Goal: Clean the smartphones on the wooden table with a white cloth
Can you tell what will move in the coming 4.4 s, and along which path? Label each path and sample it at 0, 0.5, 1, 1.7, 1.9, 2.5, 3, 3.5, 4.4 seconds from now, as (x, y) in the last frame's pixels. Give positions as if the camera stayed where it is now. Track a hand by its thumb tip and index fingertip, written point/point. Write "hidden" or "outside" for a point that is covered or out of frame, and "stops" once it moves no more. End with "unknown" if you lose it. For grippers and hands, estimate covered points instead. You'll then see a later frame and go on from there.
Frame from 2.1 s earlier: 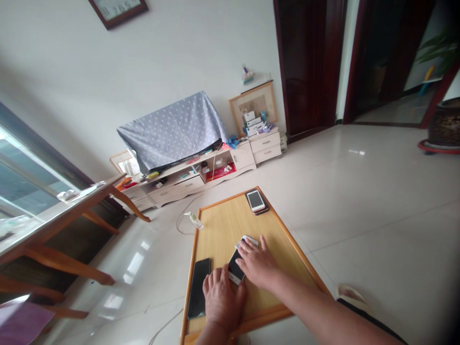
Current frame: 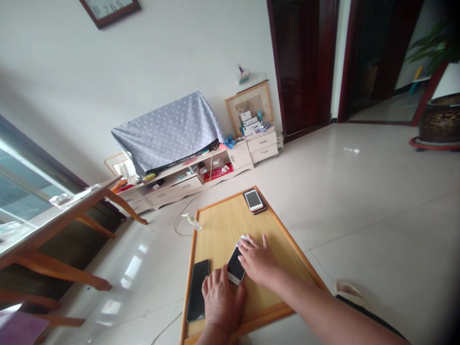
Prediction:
small white cloth: (241, 241) (243, 240) (241, 243) (234, 257) (238, 249) (240, 247) (240, 252) (240, 253) (238, 256)
right hand: (239, 258)/(235, 248) (241, 256)/(237, 246) (240, 259)/(236, 249) (235, 271)/(232, 259) (237, 263)/(235, 255) (238, 261)/(236, 253) (239, 265)/(235, 258) stops

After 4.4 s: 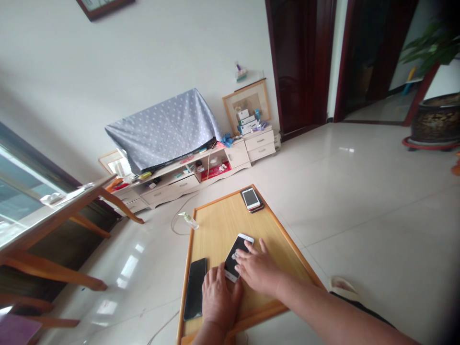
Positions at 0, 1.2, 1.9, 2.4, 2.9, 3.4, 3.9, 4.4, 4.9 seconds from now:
small white cloth: (236, 255) (238, 249) (231, 265) (231, 265) (231, 266) (231, 266) (233, 265) (232, 261) (231, 260)
right hand: (237, 267)/(233, 259) (237, 264)/(234, 254) (233, 278)/(228, 267) (233, 277)/(228, 267) (234, 278)/(228, 267) (234, 279)/(229, 270) (235, 277)/(230, 269) (235, 276)/(229, 264) (233, 272)/(229, 262)

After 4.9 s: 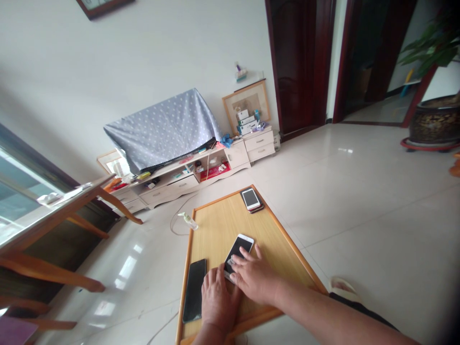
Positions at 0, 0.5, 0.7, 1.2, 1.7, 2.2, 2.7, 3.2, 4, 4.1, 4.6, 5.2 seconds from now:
small white cloth: (231, 261) (231, 255) (231, 255) (230, 252) (227, 251) (232, 258) (227, 257) (231, 258) (227, 252) (230, 252) (233, 251) (236, 251)
right hand: (233, 273)/(229, 263) (232, 270)/(228, 259) (232, 268)/(228, 259) (231, 268)/(227, 256) (228, 265)/(224, 256) (235, 275)/(230, 262) (229, 271)/(224, 261) (236, 276)/(228, 263) (230, 266)/(224, 255) (234, 268)/(227, 256) (238, 266)/(231, 256) (241, 267)/(234, 256)

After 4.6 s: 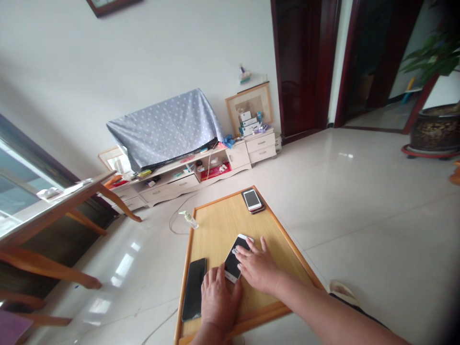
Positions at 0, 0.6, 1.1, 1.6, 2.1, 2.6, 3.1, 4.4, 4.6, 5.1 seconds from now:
small white cloth: (235, 250) (238, 250) (235, 244) (241, 248) (226, 256) (243, 240) (246, 239) (247, 239) (245, 244) (241, 245)
right hand: (239, 265)/(233, 255) (243, 266)/(236, 255) (237, 258)/(232, 249) (246, 263)/(239, 252) (229, 270)/(224, 259) (245, 257)/(239, 247) (248, 253)/(244, 244) (247, 252)/(244, 246) (243, 260)/(240, 252) (242, 259)/(238, 253)

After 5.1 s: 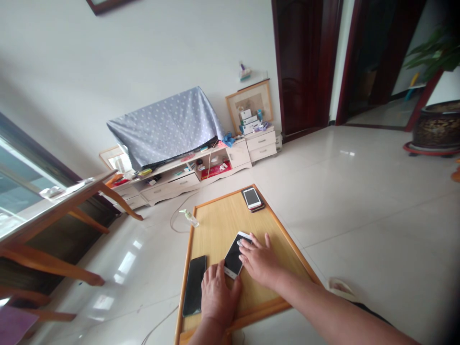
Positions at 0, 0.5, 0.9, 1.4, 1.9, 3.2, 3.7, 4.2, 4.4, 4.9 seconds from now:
small white cloth: (240, 242) (233, 252) (238, 245) (237, 244) (231, 250) (228, 264) (231, 255) (230, 253) (228, 258) (227, 259)
right hand: (241, 257)/(237, 250) (236, 269)/(231, 260) (237, 262)/(234, 251) (238, 258)/(234, 249) (231, 267)/(228, 257) (229, 278)/(223, 266) (232, 271)/(227, 262) (231, 271)/(226, 261) (230, 274)/(224, 263) (230, 275)/(224, 264)

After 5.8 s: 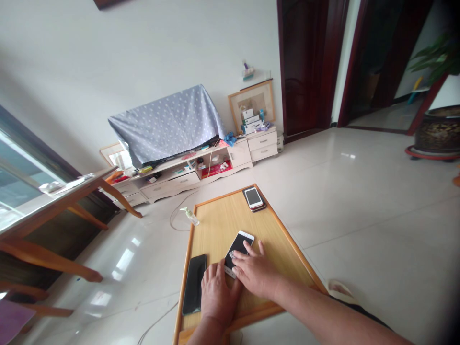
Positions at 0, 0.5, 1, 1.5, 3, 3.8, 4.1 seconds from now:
small white cloth: (232, 254) (232, 254) (231, 254) (232, 254) (235, 249) (241, 243) (241, 243)
right hand: (235, 268)/(229, 262) (234, 271)/(229, 263) (234, 270)/(229, 263) (234, 270)/(229, 263) (237, 264)/(232, 259) (240, 260)/(237, 254) (242, 257)/(238, 253)

